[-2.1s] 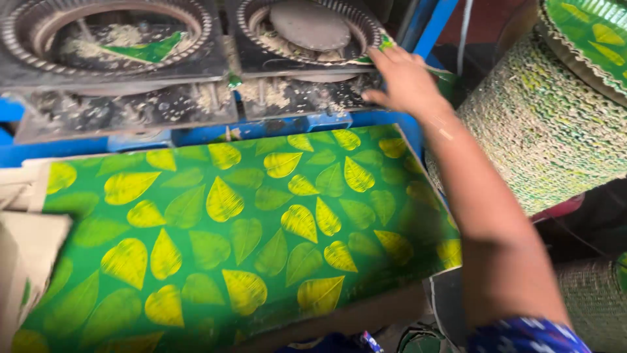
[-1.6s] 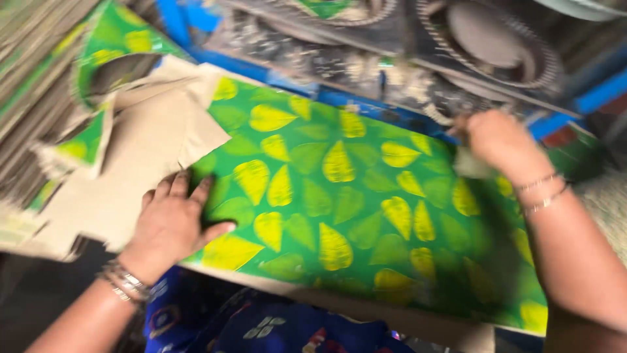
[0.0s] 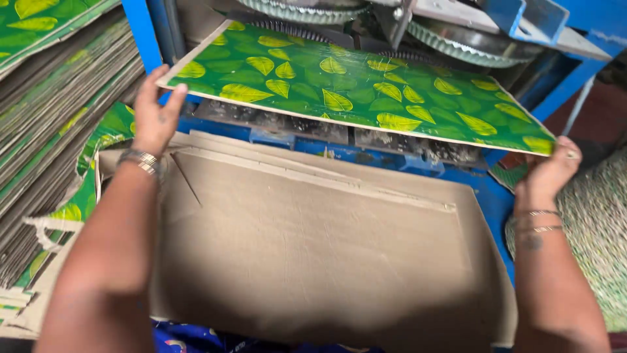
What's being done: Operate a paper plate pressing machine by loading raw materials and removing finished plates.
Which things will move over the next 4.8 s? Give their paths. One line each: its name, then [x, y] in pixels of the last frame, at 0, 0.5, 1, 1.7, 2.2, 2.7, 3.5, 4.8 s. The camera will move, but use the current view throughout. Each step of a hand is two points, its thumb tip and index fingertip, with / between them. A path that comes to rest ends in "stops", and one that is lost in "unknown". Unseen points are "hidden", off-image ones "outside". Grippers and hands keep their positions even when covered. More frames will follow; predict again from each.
green leaf-print paper sheet: [353, 83] [340, 72] [339, 72] [329, 67] [327, 59] [360, 50] hidden hidden
green leaf-print sheet with brown back: [328, 245] [328, 245] [328, 245] [328, 245] [328, 245] [328, 245] [328, 245] [329, 200]
bunch of green paper scraps: [88, 172] [88, 172] [88, 172] hidden hidden hidden [106, 196] [168, 147]
left hand: [182, 88]/[165, 68] [195, 75]/[176, 54] [208, 86]/[176, 62] [198, 81]/[174, 64] [183, 63]/[165, 45] unknown
right hand: [565, 140]/[563, 138] [510, 128]/[511, 127] [510, 130]/[506, 130] [533, 117]/[517, 123] [546, 99]/[531, 104] [527, 98]/[545, 90] [184, 228]/[155, 196] [309, 215]/[309, 208]

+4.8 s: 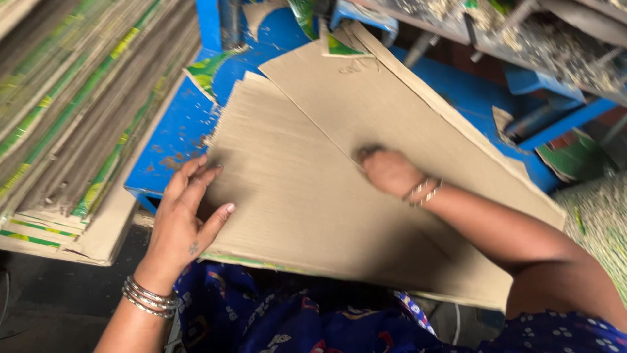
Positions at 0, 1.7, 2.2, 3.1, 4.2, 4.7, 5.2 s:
green leaf-print sheet with brown back: [411, 157] [378, 172] [355, 181] [422, 94] [372, 187] [363, 193] [400, 190]
left hand: [233, 208]/[218, 170] [260, 264]/[270, 243] [270, 286]/[285, 232] [263, 253]/[254, 195] unknown
right hand: [372, 167]/[371, 160] [430, 130]/[439, 128] [422, 134]/[434, 134] [571, 92]/[565, 77] [478, 282]/[486, 245] [589, 289]/[591, 279] [605, 275]/outside

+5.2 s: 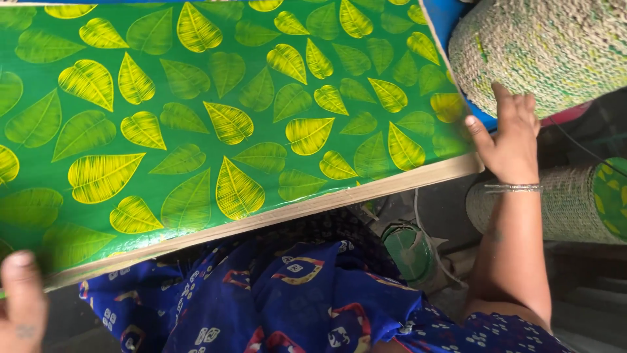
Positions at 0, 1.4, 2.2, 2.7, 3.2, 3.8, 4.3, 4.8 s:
green leaf-print sheet with brown back: [225, 123] [210, 141] stops
green leaf-print paper plate: hidden hidden outside outside [246, 189] [469, 41] outside outside
left hand: [35, 262]/[34, 262] outside outside unknown
right hand: [465, 122]/[496, 85] outside outside outside [312, 174]/[334, 184] [526, 172]/[569, 142] outside outside

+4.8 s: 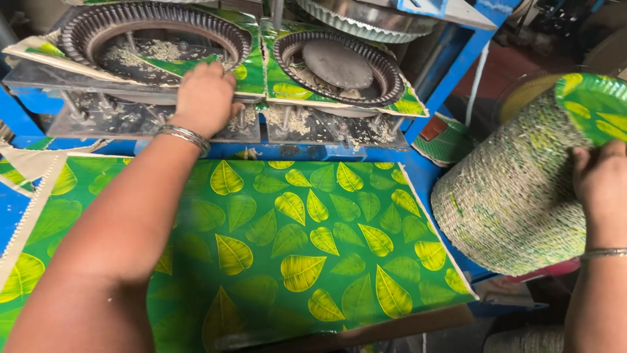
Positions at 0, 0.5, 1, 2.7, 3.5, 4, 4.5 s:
green leaf-print sheet with brown back: [235, 250] [235, 250] [235, 250] [244, 262] [264, 228] [273, 128] [251, 74]
green leaf-print paper plate: [600, 106] [571, 84] hidden hidden hidden hidden hidden
green cut-out sheet offcut: [162, 78] [141, 72] outside outside hidden hidden hidden
green cut-out sheet offcut: [328, 98] [315, 105] [84, 284] outside hidden hidden hidden
left hand: [241, 107]/[227, 84] [174, 135]/[171, 122] outside outside outside [21, 159]/[2, 123] outside
right hand: [581, 159]/[598, 168] [320, 126]/[315, 96] [111, 244]/[80, 249] unknown

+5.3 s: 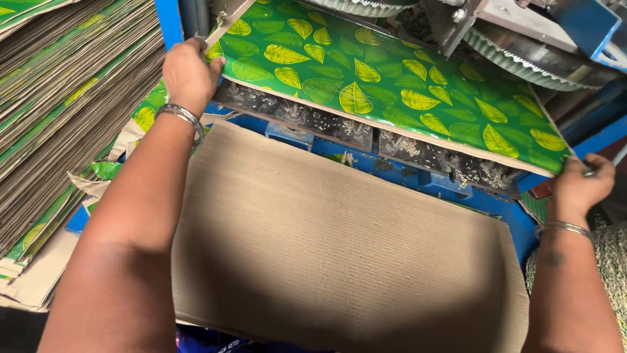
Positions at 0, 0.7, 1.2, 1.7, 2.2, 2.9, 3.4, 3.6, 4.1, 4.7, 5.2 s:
green leaf-print sheet with brown back: [377, 78] [375, 72] [375, 72] [373, 74] [376, 59] [382, 57] [417, 46] [423, 29] hidden hidden hidden
curved green paper trim strip: hidden hidden hidden hidden hidden hidden hidden hidden [174, 85] [190, 62] [166, 168]
left hand: [223, 60]/[204, 47] [269, 83]/[262, 55] [261, 85]/[273, 65] [245, 87]/[253, 67] [240, 50]/[235, 43] [204, 23]/[200, 13] [202, 3]/outside [183, 6]/outside [152, 246]/[143, 218] [206, 123]/[167, 110] [141, 184]/[143, 188]
right hand: [575, 162]/[589, 157] [542, 159]/[550, 156] [516, 165]/[528, 153] [523, 158]/[525, 153] [531, 134]/[530, 134] [625, 138]/[619, 130] outside outside [532, 344]/[551, 319] [412, 291]/[416, 256] [421, 293]/[427, 264]

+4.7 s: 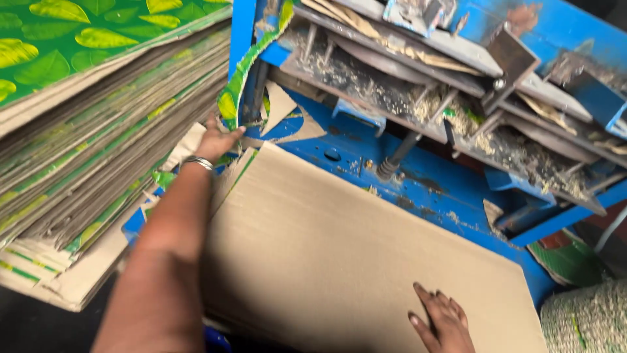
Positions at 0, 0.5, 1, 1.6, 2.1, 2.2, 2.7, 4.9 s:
brown-backed paper sheet: [362, 270] [362, 270] [362, 270] [362, 270] [362, 270] [362, 270] [352, 272] [242, 126]
curved green paper trim strip: [245, 74] [198, 161] [178, 175] [259, 124] [340, 148] [332, 140] [302, 128] hidden
left hand: [242, 128]/[210, 110] [168, 172]/[168, 176] [166, 243]/[167, 184] [246, 110]/[244, 115] [316, 142]/[329, 133] [306, 142]/[314, 131] [208, 230]/[195, 215] unknown
right hand: [412, 314]/[419, 282] [416, 323]/[424, 295] [416, 323]/[422, 296] [408, 339]/[417, 311] [404, 326]/[411, 293] [401, 320]/[410, 288] outside [339, 166]/[331, 153]

